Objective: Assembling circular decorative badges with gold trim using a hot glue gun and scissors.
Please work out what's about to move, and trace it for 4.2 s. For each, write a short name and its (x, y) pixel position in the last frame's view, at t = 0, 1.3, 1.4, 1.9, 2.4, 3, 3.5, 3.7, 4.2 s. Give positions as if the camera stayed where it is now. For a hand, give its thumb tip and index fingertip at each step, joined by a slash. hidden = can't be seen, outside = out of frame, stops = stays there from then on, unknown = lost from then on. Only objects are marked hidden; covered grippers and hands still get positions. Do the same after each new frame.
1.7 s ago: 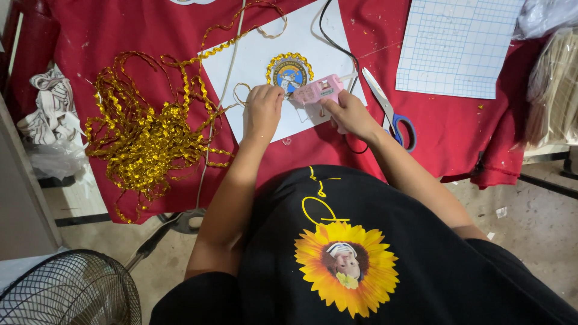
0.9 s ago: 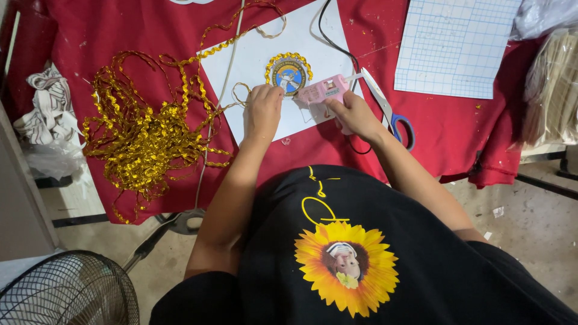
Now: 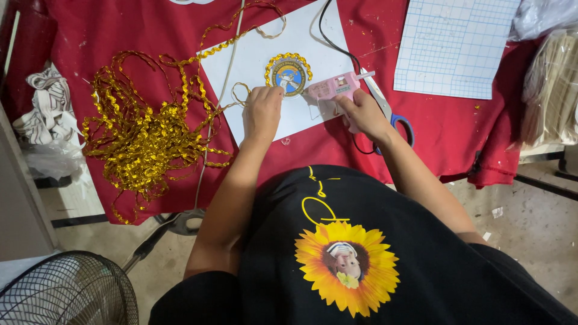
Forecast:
pink hot glue gun: (338, 87) (343, 81) stops
right hand: (338, 95)/(340, 109) (344, 90)/(345, 102) (345, 89)/(345, 101) (348, 85)/(347, 94) stops

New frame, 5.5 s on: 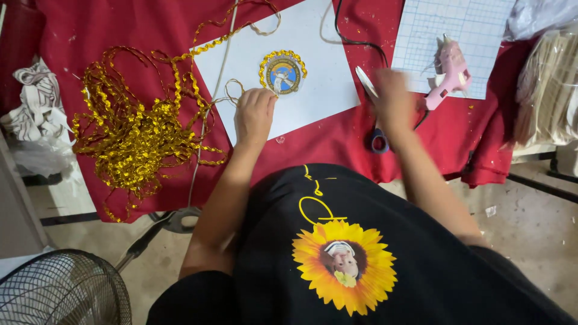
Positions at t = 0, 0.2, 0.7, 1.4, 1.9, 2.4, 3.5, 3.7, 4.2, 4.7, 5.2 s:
pink hot glue gun: (452, 70) (452, 70) (452, 70) (452, 70) (452, 70) (477, 62) (313, 99) (312, 99) (312, 99) (319, 98) (320, 99)
right hand: (375, 90)/(380, 75) (329, 89)/(318, 64) (331, 121)/(327, 111) (290, 105)/(287, 120) (438, 84)/(443, 89) (456, 86)/(478, 66) (315, 112)/(317, 117) (316, 112)/(317, 117) (317, 112)/(317, 116) (321, 113)/(321, 114) (322, 113)/(322, 114)

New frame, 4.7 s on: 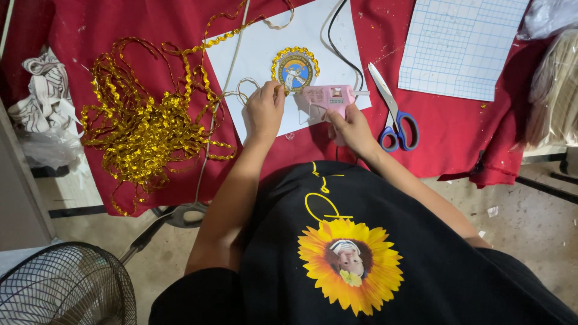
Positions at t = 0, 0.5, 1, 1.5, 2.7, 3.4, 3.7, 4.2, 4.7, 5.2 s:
pink hot glue gun: (331, 97) (332, 98) (365, 94) (473, 76) (471, 83) stops
left hand: (282, 88)/(278, 86) (283, 88)/(279, 87) (286, 91)/(282, 89) (287, 90)/(282, 86) (292, 111)/(294, 97) (296, 113)/(303, 97) (299, 114)/(303, 97) (304, 113)/(313, 93) stops
right hand: (331, 112)/(330, 113) (331, 113)/(331, 114) (363, 108)/(361, 108) (472, 80)/(457, 82) (310, 106)/(314, 106) (316, 96)/(320, 98) (325, 97)/(324, 98) (322, 94)/(326, 95) (325, 87)/(327, 86) (329, 89)/(330, 84)

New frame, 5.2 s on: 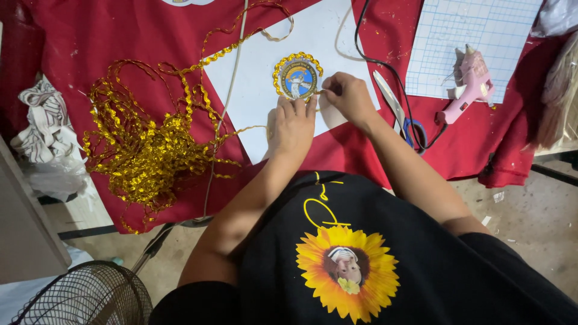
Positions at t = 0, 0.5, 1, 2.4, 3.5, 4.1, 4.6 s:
right hand: (327, 92)/(328, 87) (324, 86)/(326, 81) (327, 85)/(327, 80) (323, 77)/(328, 72) (320, 70)/(325, 69) (319, 71)/(317, 64) (335, 50)/(334, 54)

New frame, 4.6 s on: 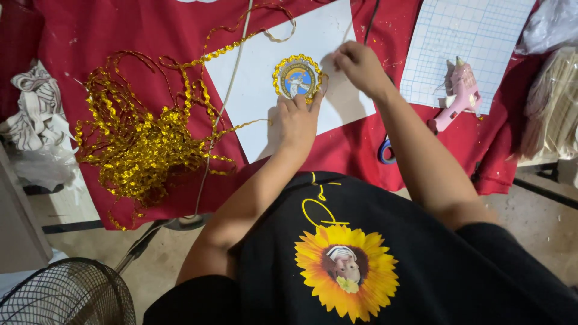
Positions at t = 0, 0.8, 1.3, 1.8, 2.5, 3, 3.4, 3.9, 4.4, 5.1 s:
round badge with gold edging: (297, 79) (294, 78) (297, 80) (298, 76) (275, 57) (289, 66) (291, 67) (281, 64) (297, 68) (255, 63)
plain white paper sheet: (289, 70) (289, 70) (289, 70) (289, 70) (303, 63) (308, 70) (309, 81) (327, 75) (316, 63) (312, 43)
left hand: (307, 112)/(319, 92) (305, 120)/(312, 103) (303, 130)/(299, 127) (283, 85)/(268, 74) (260, 85)/(249, 66) (277, 97)/(270, 74) (278, 96)/(271, 73) (262, 91)/(258, 74) (273, 91)/(271, 71) (237, 89)/(237, 72)
right hand: (338, 56)/(337, 59) (324, 103)/(318, 97) (337, 86)/(327, 85) (352, 75)/(348, 75) (328, 74)/(327, 67) (314, 60)/(314, 48) (317, 54)/(317, 48) (478, 29)/(466, 34) (365, 46)/(367, 54) (375, 43)/(379, 48)

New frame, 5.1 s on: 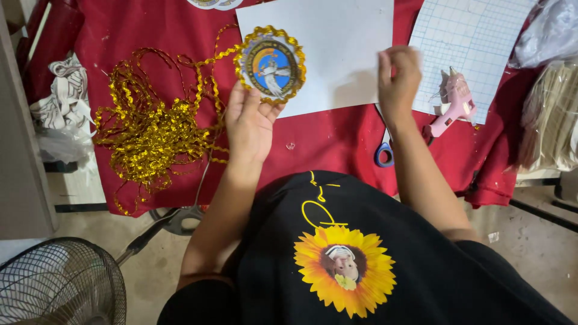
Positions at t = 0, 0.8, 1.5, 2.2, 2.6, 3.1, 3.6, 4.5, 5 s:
round badge with gold edging: (270, 66) (292, 104) (292, 69) (298, 75) (309, 76) (316, 82) (320, 81) (316, 99) (317, 106)
left hand: (252, 88)/(253, 73) (276, 107)/(272, 98) (271, 91)/(271, 83) (277, 96)/(280, 89) (286, 97)/(285, 88) (287, 94)/(286, 87) (292, 96)/(290, 82) (318, 91)/(318, 90) (325, 92)/(323, 90)
right hand: (382, 53)/(385, 58) (373, 69)/(374, 74) (415, 59)/(407, 61) (354, 84)/(340, 85) (359, 86)/(347, 85) (359, 96)/(348, 99) (354, 92)/(345, 86) (346, 100)/(339, 105) (383, 156)/(402, 140)

